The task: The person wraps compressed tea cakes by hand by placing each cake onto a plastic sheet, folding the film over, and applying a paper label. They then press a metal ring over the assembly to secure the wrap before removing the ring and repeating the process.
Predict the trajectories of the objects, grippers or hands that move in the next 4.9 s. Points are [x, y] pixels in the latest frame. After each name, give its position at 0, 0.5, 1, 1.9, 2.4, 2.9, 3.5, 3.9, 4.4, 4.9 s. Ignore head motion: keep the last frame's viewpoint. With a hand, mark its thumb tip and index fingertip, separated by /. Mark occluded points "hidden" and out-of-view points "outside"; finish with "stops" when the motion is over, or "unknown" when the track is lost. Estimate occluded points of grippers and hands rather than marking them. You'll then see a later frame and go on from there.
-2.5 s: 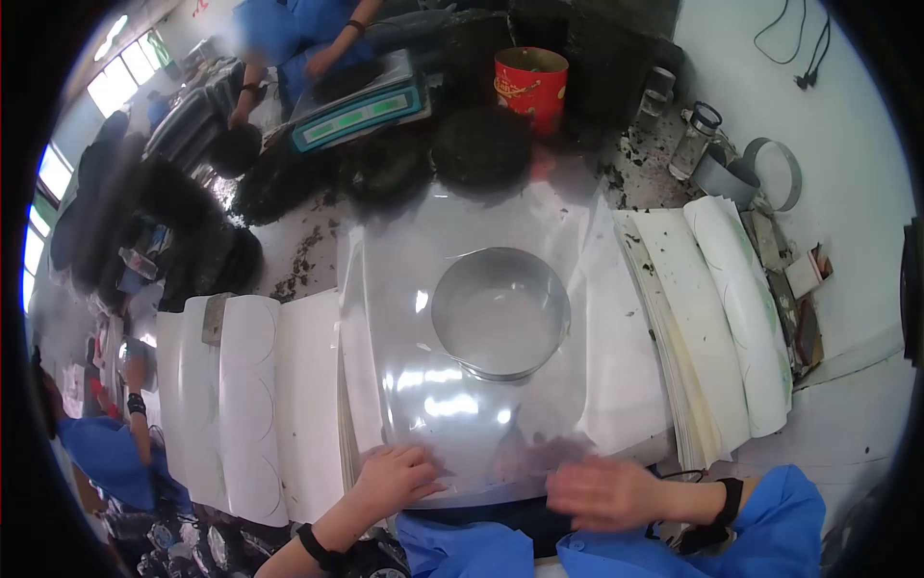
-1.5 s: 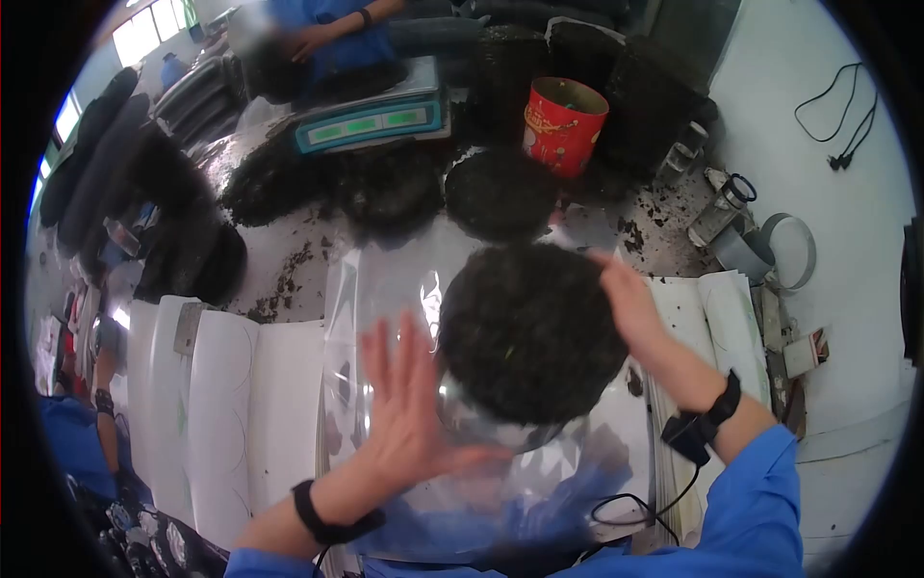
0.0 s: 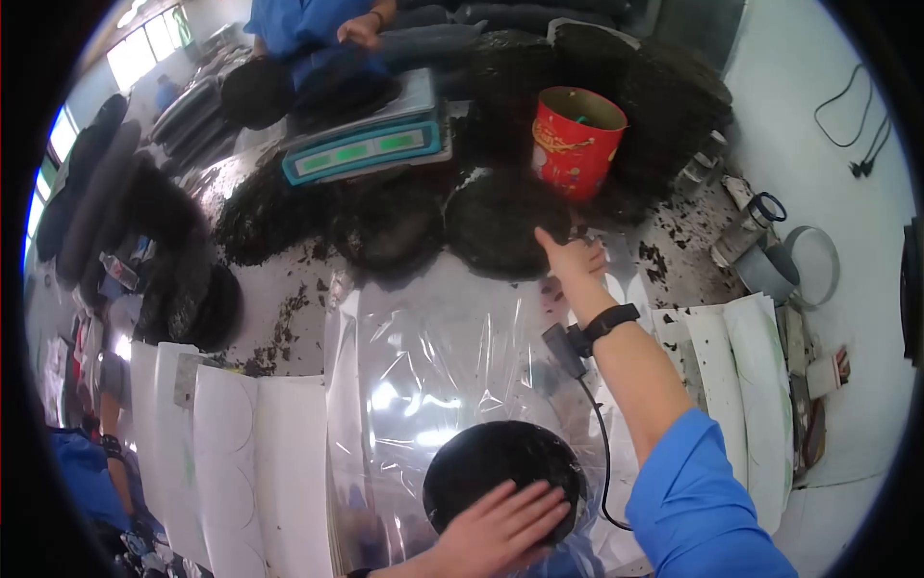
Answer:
clear plastic sheet: [469, 412] [469, 412] [469, 412] [469, 412] [469, 412] [477, 423] [500, 457] [506, 479] [473, 459] [464, 460]
dark round cake: [505, 224] [518, 468] [505, 496] [502, 478] [505, 476] [494, 500] [499, 506] [503, 500] [497, 491] [498, 490]
backing sheet of green labels: [758, 405] [758, 405] [758, 405] [758, 405] [758, 405] [758, 405] [758, 405] [758, 405] [758, 405] [792, 434]
left hand: [547, 545]/[563, 503] [382, 446]/[407, 402] [535, 548]/[536, 464] [513, 519]/[508, 479] [514, 509]/[532, 461] [486, 570]/[421, 515] [499, 513]/[458, 479] [511, 504]/[487, 465] [527, 513]/[516, 461] [523, 516]/[511, 461]
right hand: [537, 225]/[577, 241] [608, 435]/[600, 390] [554, 467]/[588, 406] [500, 514]/[467, 466] outside [508, 550]/[525, 530] [493, 492]/[492, 438] [508, 501]/[490, 477] [565, 544]/[559, 521] [740, 411]/[745, 384]

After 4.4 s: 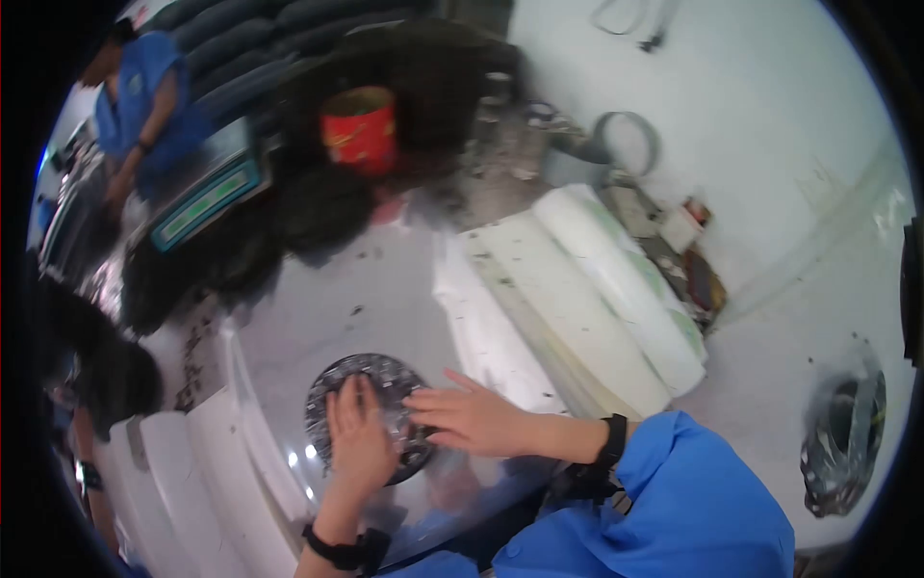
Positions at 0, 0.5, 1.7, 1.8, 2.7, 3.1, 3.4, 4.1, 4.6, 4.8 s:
clear plastic sheet: [370, 419] [362, 419] [379, 415] [379, 413] [395, 422] stops
dark round cake: [370, 419] [371, 418] [372, 418] [373, 416] [394, 424] stops
round green label: hidden [595, 231] [384, 420] [372, 421] hidden hidden hidden hidden hidden hidden
backing sheet of blue labels: [180, 491] [180, 491] [180, 491] [180, 491] [180, 491] [203, 525] [189, 531] [200, 523] stops
left hand: [402, 430]/[361, 381] [400, 434]/[358, 382] [397, 408]/[340, 360] [388, 412]/[342, 362] [387, 468]/[384, 435] [229, 556]/[236, 549] [294, 534]/[254, 519] outside unknown
right hand: [433, 439]/[416, 419] [569, 280]/[568, 257] [407, 460]/[383, 409] [375, 429]/[361, 377] [505, 344]/[486, 337] [477, 351]/[463, 346] [478, 344]/[469, 331] outside outside/[233, 572] [266, 532]/[287, 567]

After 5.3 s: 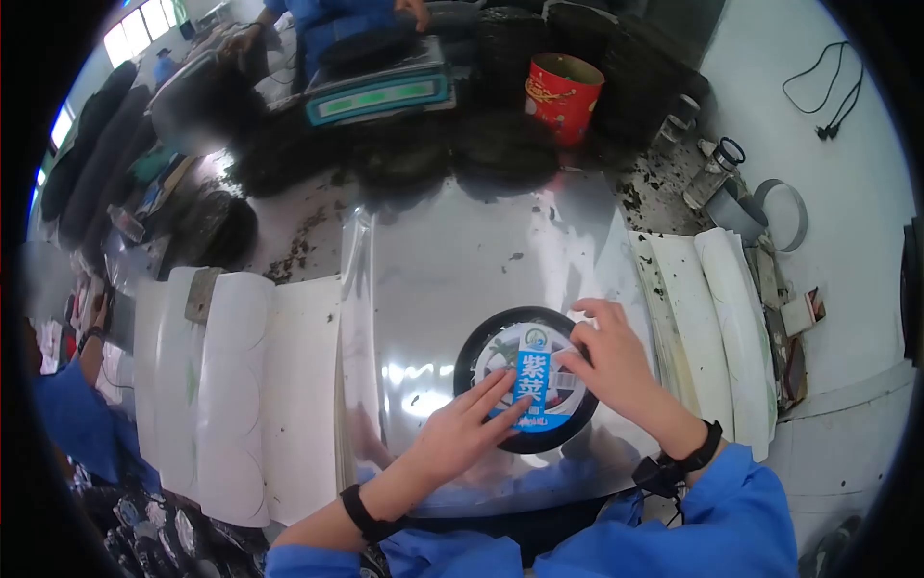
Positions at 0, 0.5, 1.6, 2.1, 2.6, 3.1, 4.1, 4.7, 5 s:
metal ring: hidden hidden [460, 472] [455, 466] [455, 466] [455, 466] [464, 435] [512, 380] [520, 421]
clear plastic sheet: [527, 379] [548, 389] [337, 361] hidden hidden hidden hidden hidden hidden
dark round cake: [527, 379] [548, 389] [337, 361] hidden hidden hidden hidden hidden hidden
dark round cake: [527, 379] [548, 389] [337, 361] hidden hidden hidden hidden hidden hidden
round blue label: [530, 377] [580, 388] [305, 402] hidden hidden hidden hidden hidden hidden
clear plastic sheet: hidden hidden hidden [483, 326] [483, 326] [483, 326] [475, 346] [484, 343] [493, 339]
left hand: [508, 436]/[529, 401] [492, 354]/[499, 329] [385, 447]/[373, 421] [266, 445]/[274, 428] [338, 323]/[337, 291] [337, 348]/[347, 319] [381, 504]/[386, 494] [422, 487]/[415, 481] [418, 466]/[416, 459]
right hand: [562, 363]/[583, 344] [519, 413]/[511, 363] [432, 348]/[398, 355] [354, 368]/[332, 353] [360, 355]/[349, 350] unknown

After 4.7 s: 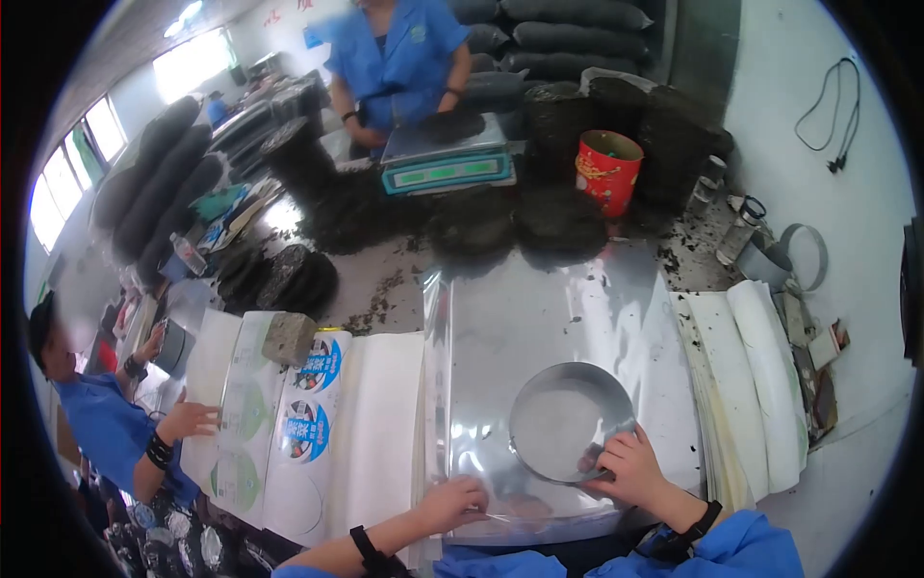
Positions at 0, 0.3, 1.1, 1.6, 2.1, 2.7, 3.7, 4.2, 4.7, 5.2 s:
metal ring: [573, 422] [581, 452] [575, 376] [575, 376] [575, 376] hidden hidden hidden hidden hidden
dark round cake: [560, 223] [560, 223] [560, 223] [556, 225] [558, 226] [570, 376] [576, 381] [570, 393] [565, 405] [571, 413]
left hand: [486, 518]/[480, 512] [485, 498]/[482, 492] [467, 456]/[475, 434] [424, 406]/[416, 373] [407, 345]/[378, 306] [562, 464]/[523, 380] [602, 415]/[570, 368] unknown
right hand: [585, 486]/[604, 471] [609, 525]/[626, 503] [616, 511]/[599, 487] [552, 238]/[557, 209] [556, 233]/[556, 219] [630, 418]/[607, 394] [584, 397]/[556, 353] unknown

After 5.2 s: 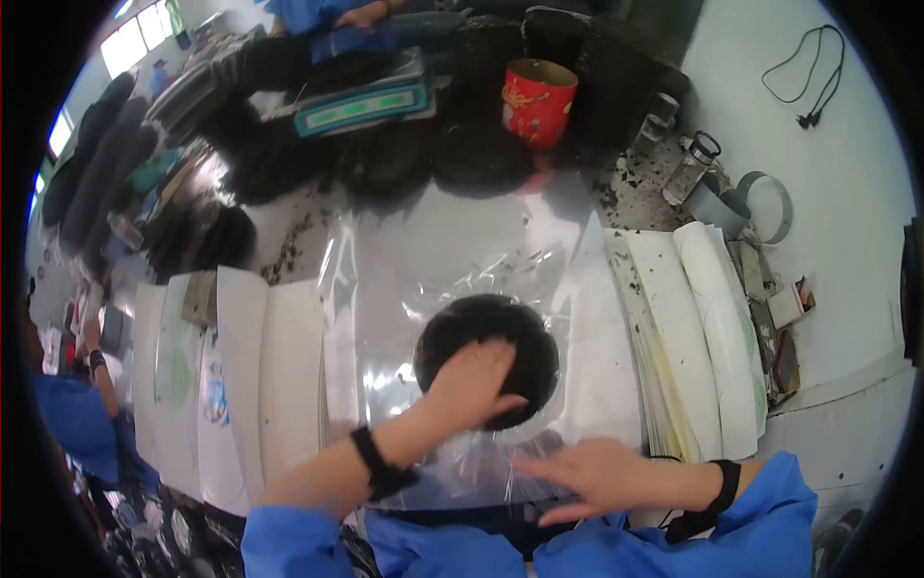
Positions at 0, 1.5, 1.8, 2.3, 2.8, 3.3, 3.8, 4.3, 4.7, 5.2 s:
dark round cake: [482, 156] [475, 351] [476, 349] [490, 366] [479, 361] hidden hidden hidden hidden hidden
dark round cake: hidden [476, 353] [479, 353] [579, 273] [564, 286] [486, 362] [483, 359] [486, 362] [484, 361] [479, 358]
left hand: [517, 403]/[510, 346] [404, 353]/[391, 325] [407, 360]/[391, 331] [550, 400]/[542, 331] [515, 374]/[508, 338] [501, 375]/[481, 306] [507, 402]/[486, 337] [507, 400]/[492, 346] [489, 373]/[485, 328] [510, 392]/[483, 322]
right hand: [546, 510]/[519, 454] [541, 324]/[532, 310] [521, 335]/[543, 298] [626, 288]/[614, 279] [630, 276]/[621, 261] [525, 346]/[545, 305] [479, 391]/[457, 324] [480, 384]/[456, 329] [394, 400]/[382, 375] [579, 470]/[580, 453]

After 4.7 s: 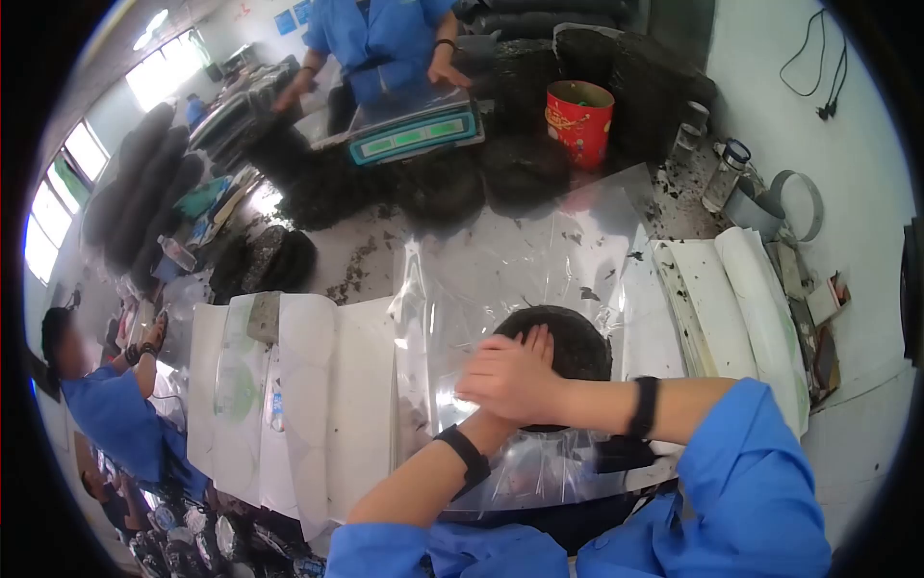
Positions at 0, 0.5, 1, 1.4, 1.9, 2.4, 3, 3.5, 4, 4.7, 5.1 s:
clear plastic sheet: [527, 347] [527, 347] [535, 355] [541, 347] [525, 365] [530, 388] [520, 376] [514, 379] [526, 375] [544, 383] [548, 379]
round green label: hidden hidden hidden hidden hidden hidden hidden [776, 334] [846, 295] [561, 367] [542, 378]
left hand: [552, 380]/[547, 338] [572, 396]/[547, 332] [576, 517]/[569, 468] [526, 377]/[531, 353] [538, 363]/[479, 309] [544, 373]/[529, 335] [552, 379]/[545, 334] [552, 378]/[545, 333] [566, 375]/[555, 327] [532, 380]/[538, 340] [468, 389]/[477, 380]
right hand: [469, 404]/[458, 381] [637, 462]/[638, 444] [557, 429]/[555, 374] [564, 411]/[568, 376] [560, 352]/[554, 328] [537, 351]/[534, 343] [783, 350]/[782, 345] [756, 356]/[760, 349] [850, 305]/[845, 301] [546, 379]/[544, 329] [521, 399]/[512, 353]

